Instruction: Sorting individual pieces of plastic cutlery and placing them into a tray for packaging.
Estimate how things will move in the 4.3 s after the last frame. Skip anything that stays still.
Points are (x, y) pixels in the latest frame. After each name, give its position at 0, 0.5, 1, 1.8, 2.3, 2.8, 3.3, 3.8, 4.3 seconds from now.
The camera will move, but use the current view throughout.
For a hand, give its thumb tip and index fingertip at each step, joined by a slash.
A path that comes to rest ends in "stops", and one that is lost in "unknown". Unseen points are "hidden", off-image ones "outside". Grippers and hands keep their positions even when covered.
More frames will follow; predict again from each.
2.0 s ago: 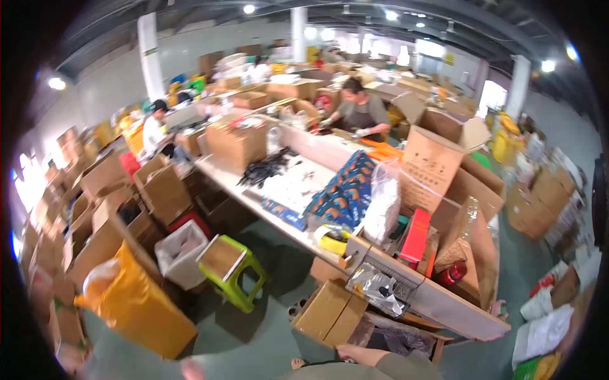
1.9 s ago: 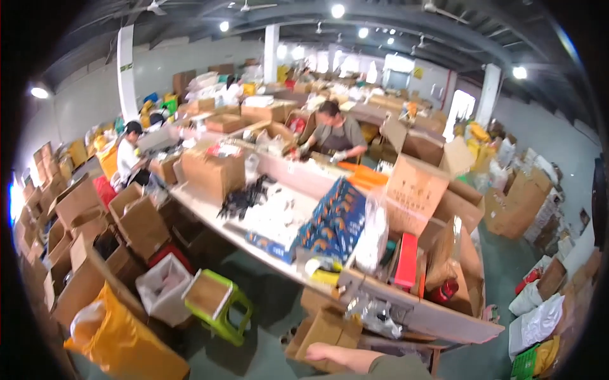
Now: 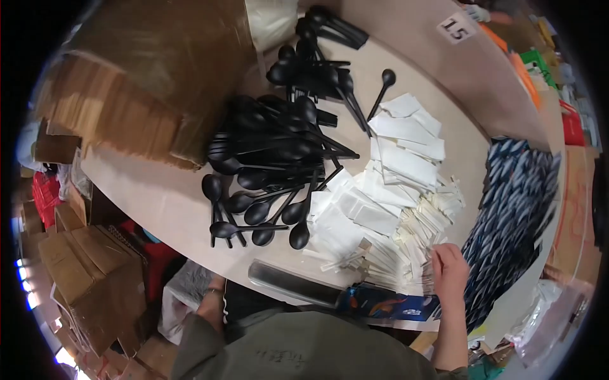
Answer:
long metal tray: (295, 283) (295, 283) (295, 283) (295, 283) (295, 283) (295, 283) (295, 283) (301, 261) (311, 310)
blue printed pouch: (388, 303) (388, 303) (388, 303) (388, 303) (388, 303) (388, 303) (391, 308) (388, 306) (397, 333)
black plastic spoon: (238, 229) (264, 207) (277, 234) (296, 271) (311, 299) (311, 299) (311, 299) hidden hidden
folded white napkin: hidden (394, 218) (304, 285) (327, 290) (327, 290) (327, 290) (327, 290) hidden hidden
pair of wooden chopsticks: hidden hidden hidden hidden hidden (110, 78) (296, 257) (314, 246) hidden
left hand: (219, 262)/(219, 259) (256, 219)/(255, 213) (273, 244)/(275, 237) (306, 271)/(310, 268) (181, 44)/(168, 43) (102, 143)/(110, 131) (258, 247)/(260, 243) (306, 254)/(299, 234) (303, 285)/(307, 280)
right hand: (434, 253)/(435, 248) (386, 208)/(387, 207) (326, 280)/(329, 277) (332, 285)/(329, 273) (331, 275)/(327, 264) (336, 286)/(331, 273) (332, 294)/(326, 285) (326, 285)/(335, 278) (322, 309)/(323, 303)

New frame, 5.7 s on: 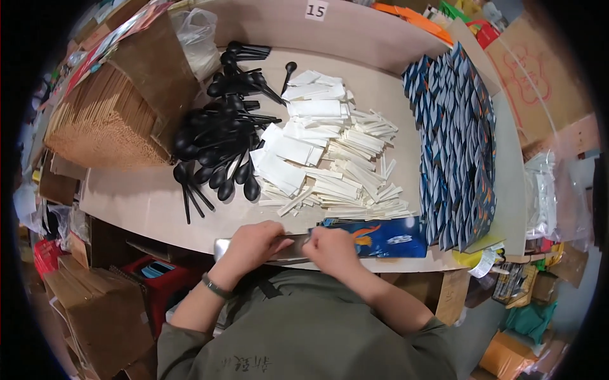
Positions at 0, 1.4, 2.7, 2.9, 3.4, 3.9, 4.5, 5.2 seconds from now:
long metal tray: (271, 247) (264, 235) (264, 235) (264, 235) (264, 235) (264, 235) (264, 235) (268, 250)
blue printed pouch: (373, 237) (371, 238) (371, 238) (371, 238) (371, 238) (371, 238) (368, 242) (366, 254)
black plastic spoon: hidden (245, 165) (241, 208) (250, 226) (262, 244) (262, 244) (262, 244) hidden
folded white napkin: hidden (300, 175) (266, 231) (278, 231) (278, 231) (278, 231) (278, 231) hidden
pair of wooden chopsticks: hidden hidden hidden hidden hidden (94, 90) (267, 235) hidden
left hand: (287, 245)/(278, 237) (253, 174)/(247, 168) (245, 214)/(240, 211) (246, 232)/(245, 229) (130, 102)/(125, 102) (92, 120)/(92, 111) (237, 235)/(236, 228) (266, 260)/(265, 227)
right hand: (307, 242)/(316, 245) (312, 181)/(319, 181) (282, 243)/(288, 237) (296, 244)/(300, 231) (301, 254)/(291, 240) (306, 253)/(293, 244) (305, 262)/(295, 247) (295, 263)/(290, 255)

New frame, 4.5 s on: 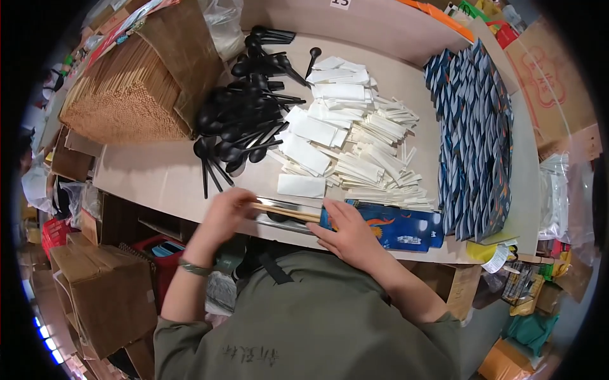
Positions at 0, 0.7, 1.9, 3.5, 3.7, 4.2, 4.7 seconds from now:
black plastic spoon: hidden hidden hidden (232, 187) (246, 197) (285, 212) (278, 216)
folded white napkin: (302, 185) (302, 185) (302, 185) (293, 189) (287, 212) (296, 208) (296, 208)
left hand: (255, 210)/(255, 203) (283, 237)/(285, 201) (278, 244)/(278, 206) (230, 189)/(229, 184) (238, 203)/(237, 200) (275, 195)/(277, 189) (150, 63)/(147, 62)
right hand: (322, 242)/(313, 224) (313, 240)/(309, 232) (335, 214)/(341, 217) (308, 194)/(311, 194) (301, 215)/(306, 211) (316, 227)/(308, 215) (316, 237)/(307, 222)

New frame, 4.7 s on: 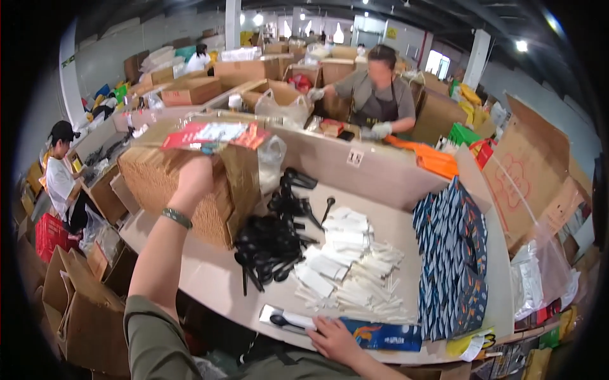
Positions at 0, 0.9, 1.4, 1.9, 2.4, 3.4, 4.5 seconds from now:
long metal tray: (290, 321) (290, 321) (292, 321) (340, 319) (315, 310) (293, 320) (304, 318)
blue printed pouch: (379, 335) (363, 341) (376, 338) (496, 269) (496, 269) (476, 241) hidden
blue printed pouch: hidden (388, 324) (388, 324) (388, 324) (388, 328) (377, 333) (377, 333)
pair of wooden chopsticks: (207, 155) (295, 311) hidden hidden hidden hidden hidden
left hand: (210, 169)/(207, 167) (286, 310)/(278, 297) (290, 327)/(299, 304) (326, 349)/(326, 336) (297, 328)/(291, 307) (284, 324)/(290, 307) (380, 325)/(393, 291)
right hand: (315, 342)/(309, 330) (313, 342)/(319, 324) (316, 339)/(313, 328) (367, 332)/(370, 314) (332, 328)/(345, 331) (454, 236)/(457, 220) (482, 243)/(476, 252)

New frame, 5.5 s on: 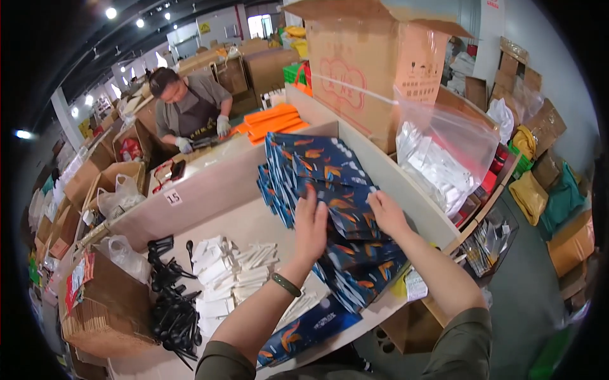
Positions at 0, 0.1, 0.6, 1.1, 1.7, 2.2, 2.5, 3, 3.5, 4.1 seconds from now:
black plastic spoon: hidden hidden hidden (202, 328) (200, 322) (227, 352) (239, 360) stops
folded white napkin: hidden hidden hidden (220, 303) (230, 308) (240, 359) (248, 352) stops
left hand: (321, 205)/(313, 190) (334, 218)/(331, 209) (233, 367)/(220, 351) (206, 375)/(198, 367) (202, 329)/(199, 328) (225, 357)/(223, 355) (232, 362)/(231, 359) (115, 306)/(114, 303) (108, 302)/(106, 301) (102, 302)/(103, 303)
right hand: (369, 197)/(371, 202) (371, 197)/(373, 202) (341, 303)/(336, 296) (294, 264)/(301, 263) (238, 316)/(242, 315) (249, 362)/(252, 357) (283, 359)/(276, 344) (287, 359)/(268, 357) (281, 359)/(263, 356) (282, 361)/(265, 359)

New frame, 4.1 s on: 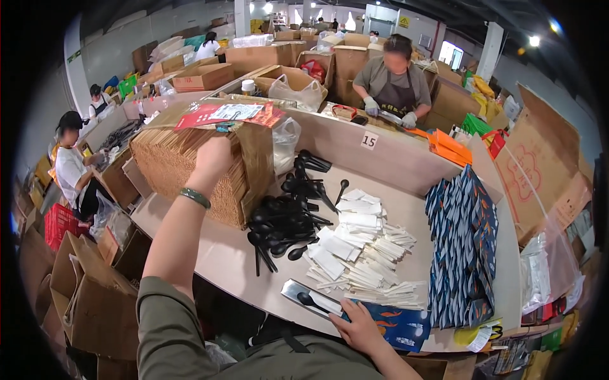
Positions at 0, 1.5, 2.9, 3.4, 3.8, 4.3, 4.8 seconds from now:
blue printed pouch: hidden (399, 315) (392, 317) (385, 316) stops
black plastic spoon: (302, 251) (302, 251) (302, 251) (302, 251) (304, 246) (284, 255) (297, 297)
folded white napkin: hidden hidden (323, 259) (323, 259) (323, 259) (307, 298) (313, 302)
left hand: (224, 153)/(222, 155) (332, 317)/(336, 305) (300, 324)/(303, 296) (294, 293)/(295, 274) (300, 256)/(301, 249) (282, 267)/(280, 260) (285, 299)/(288, 292)
right hand: (339, 327)/(331, 316) (331, 328)/(336, 315) (345, 309)/(352, 314) (335, 284)/(338, 281) (336, 268)/(340, 267) (323, 304)/(326, 304) (330, 313)/(332, 302)

